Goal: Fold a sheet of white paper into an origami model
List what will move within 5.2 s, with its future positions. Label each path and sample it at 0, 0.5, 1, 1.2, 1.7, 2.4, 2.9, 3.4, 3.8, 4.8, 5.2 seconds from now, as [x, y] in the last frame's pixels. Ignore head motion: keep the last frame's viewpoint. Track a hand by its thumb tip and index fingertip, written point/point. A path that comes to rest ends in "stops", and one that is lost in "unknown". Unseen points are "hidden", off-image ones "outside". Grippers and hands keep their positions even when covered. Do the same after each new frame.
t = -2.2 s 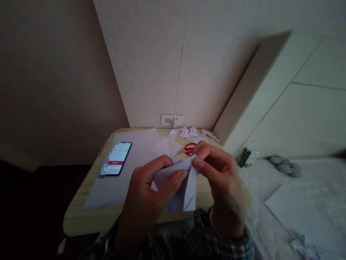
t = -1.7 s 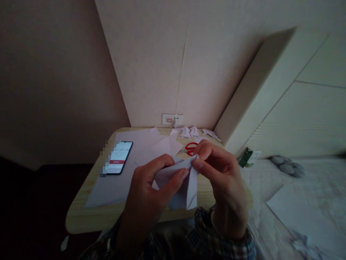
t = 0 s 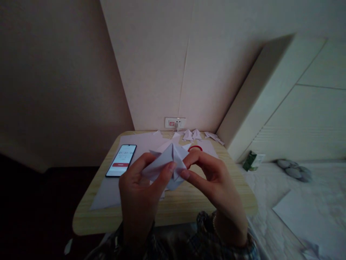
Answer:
white paper origami model: [170, 163] [170, 165] [168, 163] [169, 160] [173, 160] [179, 163] [181, 167] [182, 171] [181, 173] [177, 166] [179, 167]
left hand: [172, 161]/[167, 167] [173, 161]/[167, 169] [172, 157]/[165, 165] [177, 160]/[167, 157] [182, 166]/[171, 157] [183, 166]/[174, 161] [185, 171]/[180, 163] [186, 167]/[181, 164] [189, 172]/[183, 167] [186, 169]/[172, 145] [187, 177]/[170, 139]
right hand: [175, 170]/[182, 176] [172, 172]/[180, 178] [174, 163]/[184, 180] [177, 159]/[186, 176] [180, 158]/[188, 168] [181, 160]/[191, 169] [184, 162]/[193, 163] [184, 158]/[195, 165] [189, 155]/[194, 165] [189, 154]/[194, 156] [193, 153]/[198, 154]

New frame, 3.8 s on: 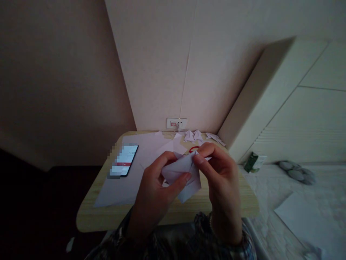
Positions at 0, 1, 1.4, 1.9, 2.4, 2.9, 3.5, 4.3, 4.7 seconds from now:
white paper origami model: [183, 173] [179, 166] [181, 167] [172, 148] [168, 146] [185, 160] [188, 169] [192, 168] [191, 164]
left hand: [190, 172]/[185, 167] [187, 169]/[174, 145] [189, 176]/[172, 140] [173, 156]/[155, 136] [171, 149]/[170, 147] [179, 160]/[180, 162] [186, 166]/[186, 172] [194, 187]/[199, 175] [191, 191]/[199, 172]
right hand: [191, 155]/[196, 165] [191, 154]/[196, 156] [195, 153]/[200, 154] [181, 161]/[190, 165] [176, 164]/[177, 151] [195, 163]/[190, 159] [199, 182]/[185, 181] [196, 172]/[200, 178] [195, 168]/[196, 171]

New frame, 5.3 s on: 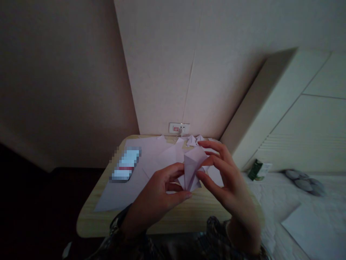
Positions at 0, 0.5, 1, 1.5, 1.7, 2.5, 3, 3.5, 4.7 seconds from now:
white paper origami model: [194, 167] [192, 166] [191, 167] [191, 168] [191, 166] [193, 168] [192, 169] [188, 169] [186, 172]
left hand: [195, 193]/[197, 176] [196, 191]/[194, 180] [196, 192]/[196, 179] [199, 194]/[197, 174] [199, 188]/[197, 174] [194, 180]/[196, 177] [192, 176]/[193, 177] [188, 171]/[187, 175] [185, 175]/[182, 172]
right hand: [195, 169]/[197, 173] [193, 170]/[197, 173] [193, 171]/[198, 173] [190, 173]/[192, 155] [189, 170]/[192, 158] [189, 176]/[191, 163] [194, 171]/[195, 173] [190, 170]/[192, 173] [186, 168]/[191, 176]

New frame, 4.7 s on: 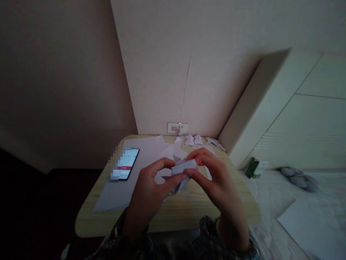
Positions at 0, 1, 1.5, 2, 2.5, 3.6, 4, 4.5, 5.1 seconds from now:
white paper origami model: [183, 170] [180, 170] [181, 172] [173, 164] [175, 166] [171, 163] [174, 166] [171, 163] [180, 162]
left hand: [183, 173]/[180, 170] [181, 172]/[175, 171] [182, 170]/[175, 173] [173, 162]/[164, 164] [176, 164]/[165, 165] [170, 158]/[161, 164] [171, 162]/[164, 166] [168, 161]/[161, 164] [175, 166]/[162, 162]
right hand: [183, 166]/[188, 174] [183, 167]/[193, 152] [184, 166]/[193, 152] [180, 168]/[184, 170] [178, 170]/[190, 179] [183, 166]/[188, 169] [183, 175]/[188, 175] [183, 168]/[191, 171] [194, 160]/[198, 166]

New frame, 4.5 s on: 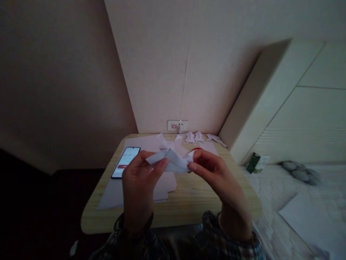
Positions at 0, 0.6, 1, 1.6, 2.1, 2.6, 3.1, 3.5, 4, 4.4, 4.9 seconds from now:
white paper origami model: [171, 160] [180, 159] [183, 164] [179, 163] [180, 158] [180, 161] [182, 161] [181, 163] [180, 166] [179, 174] [178, 177]
left hand: [168, 158]/[161, 161] [175, 163]/[162, 160] [179, 166]/[175, 159] [180, 167]/[171, 158] [177, 160]/[172, 163] [175, 161]/[171, 168] [177, 162]/[172, 169] [177, 163]/[172, 170] [175, 160]/[169, 153] [177, 166]/[172, 164] [175, 169]/[173, 166]
right hand: [183, 165]/[191, 167] [193, 157]/[198, 162] [192, 158]/[197, 163] [191, 157]/[196, 148] [181, 162]/[191, 170] [182, 164]/[194, 172] [179, 161]/[187, 169] [180, 164]/[189, 170] [181, 166]/[191, 174] [177, 172]/[189, 181] [175, 177]/[188, 185]

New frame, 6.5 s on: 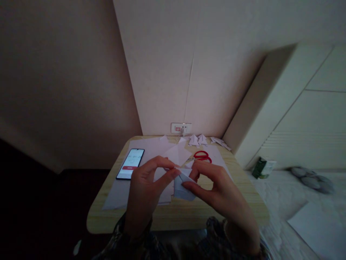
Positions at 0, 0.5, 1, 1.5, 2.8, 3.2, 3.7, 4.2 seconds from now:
white paper origami model: [184, 184] [183, 183] [189, 194] [189, 201] [189, 201] stops
left hand: [178, 168]/[177, 170] [177, 169]/[175, 171] [190, 176]/[187, 183] [192, 182]/[188, 189] [194, 181]/[190, 188] [196, 183]/[190, 190] [195, 180]/[191, 187] [192, 178]/[190, 184]
right hand: [180, 178]/[193, 189] [185, 177]/[191, 175] [189, 177]/[193, 179] [195, 185]/[198, 189] [188, 186]/[200, 191] [188, 187]/[200, 192] [188, 186]/[200, 191] [189, 183]/[201, 188]

